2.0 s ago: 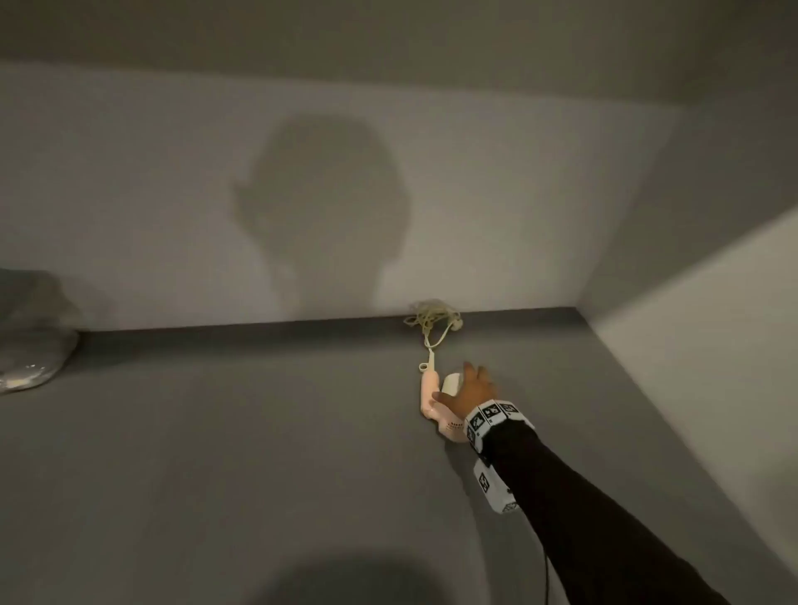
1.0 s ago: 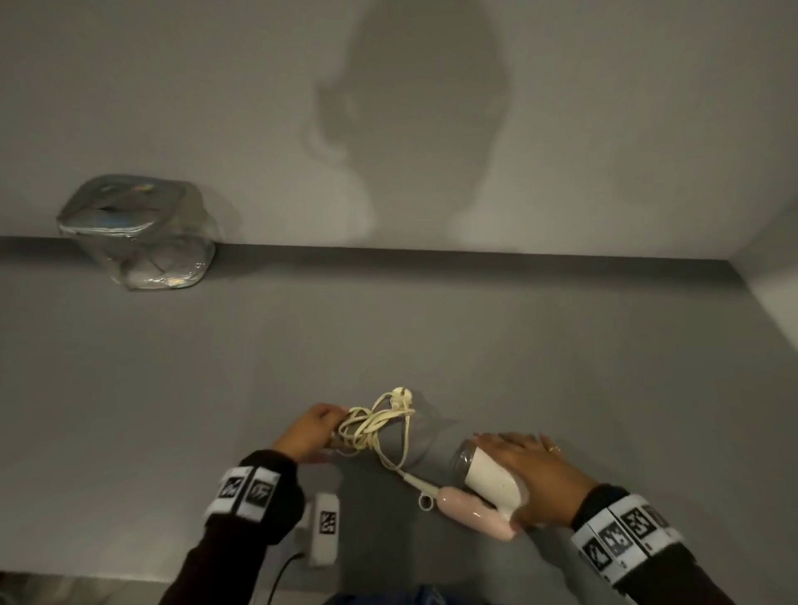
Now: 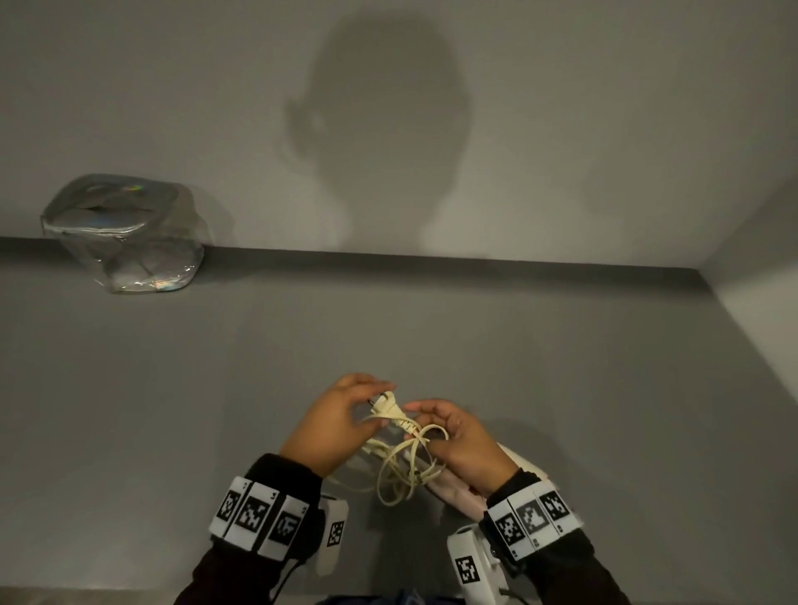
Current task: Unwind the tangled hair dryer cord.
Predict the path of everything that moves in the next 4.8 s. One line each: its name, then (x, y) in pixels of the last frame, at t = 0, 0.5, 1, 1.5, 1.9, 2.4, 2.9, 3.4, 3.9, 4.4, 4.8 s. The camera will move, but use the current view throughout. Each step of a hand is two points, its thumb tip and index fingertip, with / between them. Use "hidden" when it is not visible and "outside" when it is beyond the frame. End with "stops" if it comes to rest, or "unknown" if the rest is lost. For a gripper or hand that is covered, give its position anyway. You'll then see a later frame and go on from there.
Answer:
left hand: (391, 421)/(398, 382) (365, 395)/(371, 404) (440, 475)/(436, 440) (414, 412)/(426, 400) (425, 418)/(423, 427) (345, 375)/(357, 384) (416, 419)/(424, 404) (377, 365)/(376, 385) (407, 425)/(403, 374) (419, 399)/(429, 398) (424, 388)/(420, 387)
right hand: (418, 448)/(405, 414) (420, 440)/(420, 433) (435, 409)/(438, 395) (423, 417)/(427, 372) (427, 415)/(444, 379) (426, 452)/(423, 422) (419, 431)/(418, 394) (436, 441)/(426, 434) (452, 404)/(462, 386) (439, 395)/(454, 382) (423, 412)/(456, 367)

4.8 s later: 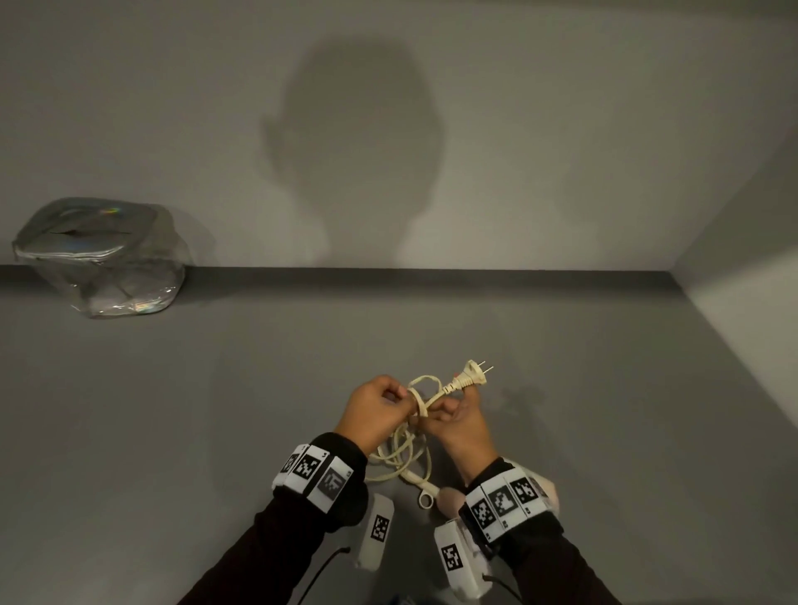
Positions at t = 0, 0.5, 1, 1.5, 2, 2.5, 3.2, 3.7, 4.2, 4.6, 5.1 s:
pink and white hair dryer with cord: (453, 501) (451, 502) (455, 482) (444, 491) (438, 495) (460, 507) (565, 485) (492, 477) (460, 506) (451, 497) (479, 529)
left hand: (412, 400)/(408, 399) (412, 420)/(427, 408) (352, 411)/(362, 417) (352, 373)/(367, 375) (383, 394)/(393, 406) (387, 396)/(394, 406) (366, 399)/(370, 405) (359, 398)/(362, 380) (344, 361)/(355, 358) (347, 357)/(352, 368) (351, 337)/(336, 332)
right hand: (413, 424)/(442, 378) (423, 413)/(425, 390) (458, 392)/(461, 396) (437, 401)/(439, 380) (438, 400)/(439, 394) (427, 395)/(418, 399) (422, 406)/(421, 409) (495, 373)/(486, 385) (456, 409)/(460, 405) (423, 393)/(430, 400) (412, 413)/(386, 412)

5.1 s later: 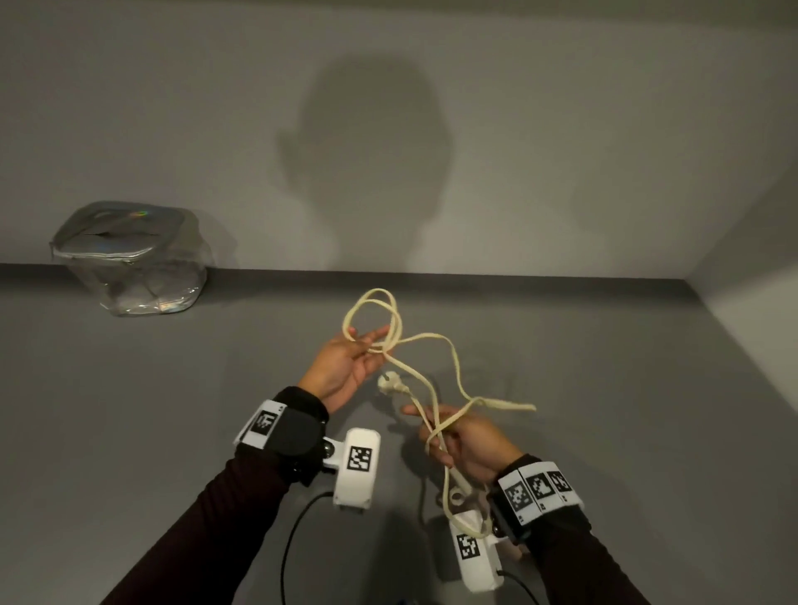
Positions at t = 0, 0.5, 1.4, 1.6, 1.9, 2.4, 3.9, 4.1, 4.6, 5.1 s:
pink and white hair dryer with cord: (496, 529) (501, 510) (516, 500) (514, 502) (508, 505) (485, 509) (411, 469) (415, 433) (342, 369) (377, 407)
left hand: (371, 338)/(358, 332) (321, 361)/(311, 348) (326, 383)/(326, 369) (330, 372)/(327, 356) (342, 360)/(336, 349) (353, 312)/(384, 347) (297, 228)/(293, 265) (253, 217)/(255, 259) (298, 153)/(299, 202) (308, 295)/(334, 293)
right hand: (429, 413)/(404, 412) (451, 432)/(441, 433) (505, 266)/(511, 252) (480, 321)/(474, 314) (413, 351)/(410, 337) (399, 360)/(389, 358) (420, 330)/(434, 306) (443, 328)/(452, 280) (352, 313)/(351, 303) (400, 290)/(389, 292)

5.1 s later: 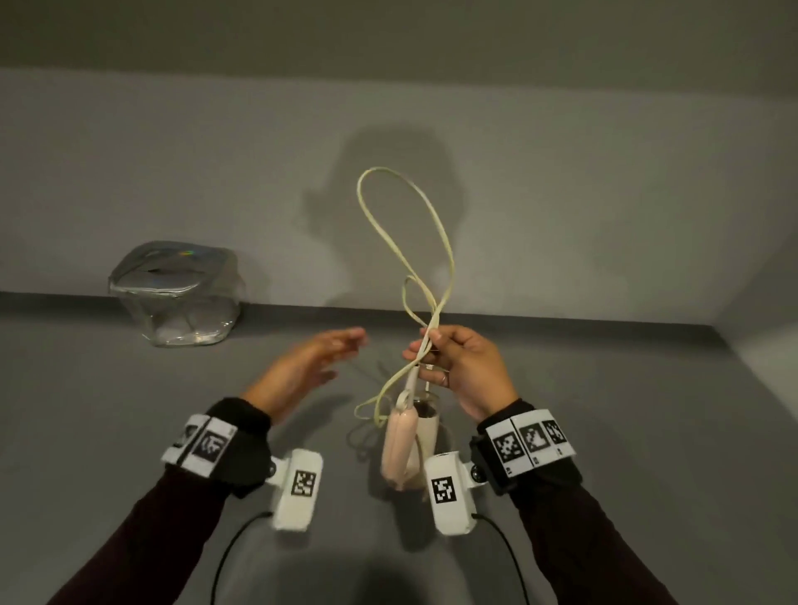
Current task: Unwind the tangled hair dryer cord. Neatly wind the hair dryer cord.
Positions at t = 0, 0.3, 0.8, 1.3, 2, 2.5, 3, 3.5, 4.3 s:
pink and white hair dryer with cord: (409, 444) (424, 432) (401, 455) (372, 352) (346, 490) (361, 475) (382, 500) (382, 482) (393, 458)
left hand: (348, 334)/(370, 332) (398, 377)/(400, 386) (418, 412)/(409, 412) (331, 302)/(344, 323) (331, 386)/(332, 421) (350, 394)/(352, 424) (425, 421)/(440, 418) (404, 375)/(422, 388) (377, 336)/(389, 353)
right hand: (432, 331)/(423, 332) (454, 316)/(452, 322) (445, 319)/(438, 322) (498, 370)/(490, 377) (593, 291)/(593, 297) (528, 382)/(517, 353) (423, 409)/(410, 396) (468, 345)/(477, 341) (448, 413)/(440, 413)

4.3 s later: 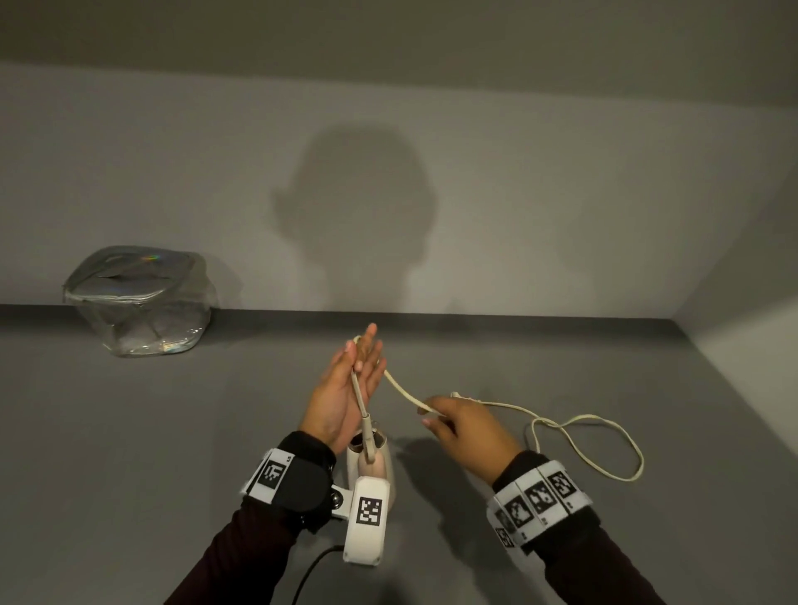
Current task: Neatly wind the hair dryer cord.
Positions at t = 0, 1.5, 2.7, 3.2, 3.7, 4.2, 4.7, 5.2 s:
pink and white hair dryer with cord: (369, 463) (378, 476) (389, 469) (383, 478) (382, 480) (377, 467) (378, 455) (393, 475)
left hand: (350, 340)/(363, 357) (403, 364)/(415, 390) (403, 350)/(418, 352) (424, 372)/(431, 387) (420, 388)/(434, 408) (391, 360)/(413, 362) (371, 341)/(391, 331) (446, 383)/(460, 393)
right hand: (424, 415)/(417, 415) (465, 328)/(500, 353) (414, 431)/(430, 437) (417, 396)/(439, 386) (447, 338)/(461, 331) (408, 389)/(397, 389) (409, 470)/(390, 457) (436, 388)/(448, 376)

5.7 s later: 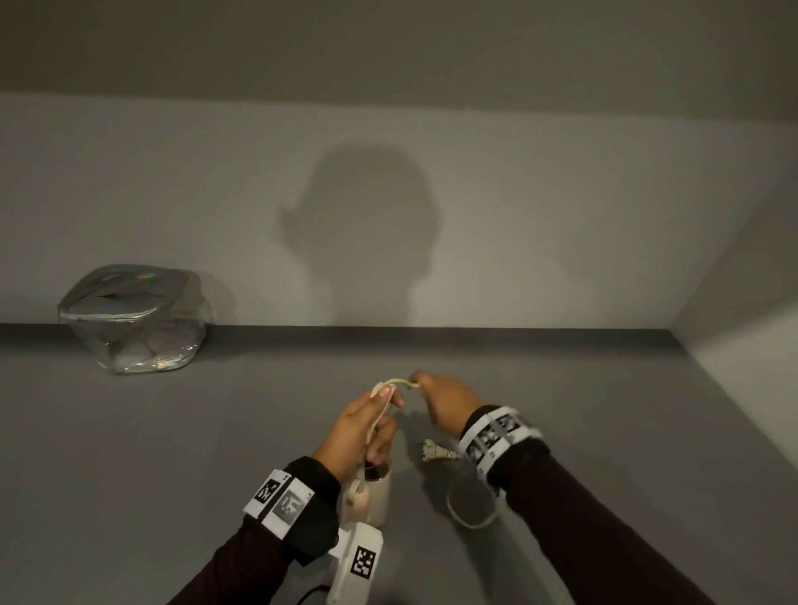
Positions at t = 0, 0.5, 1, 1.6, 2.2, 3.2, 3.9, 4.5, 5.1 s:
pink and white hair dryer with cord: (368, 498) (353, 473) (368, 489) (360, 497) (356, 488) (365, 482) (376, 481) (354, 482) (366, 486)
left hand: (388, 387)/(404, 407) (332, 357)/(347, 370) (413, 391)/(408, 411) (416, 419)/(424, 442) (363, 373)/(371, 397) (370, 364)/(386, 367) (423, 387)/(419, 412) (398, 403)/(392, 387) (403, 383)/(408, 405)
right hand: (421, 399)/(411, 384) (395, 480)/(378, 473) (415, 422)/(427, 419) (423, 394)/(413, 394) (400, 414)/(395, 430) (402, 460)/(388, 442) (429, 429)/(426, 403) (420, 395)/(413, 393) (400, 428)/(393, 417)

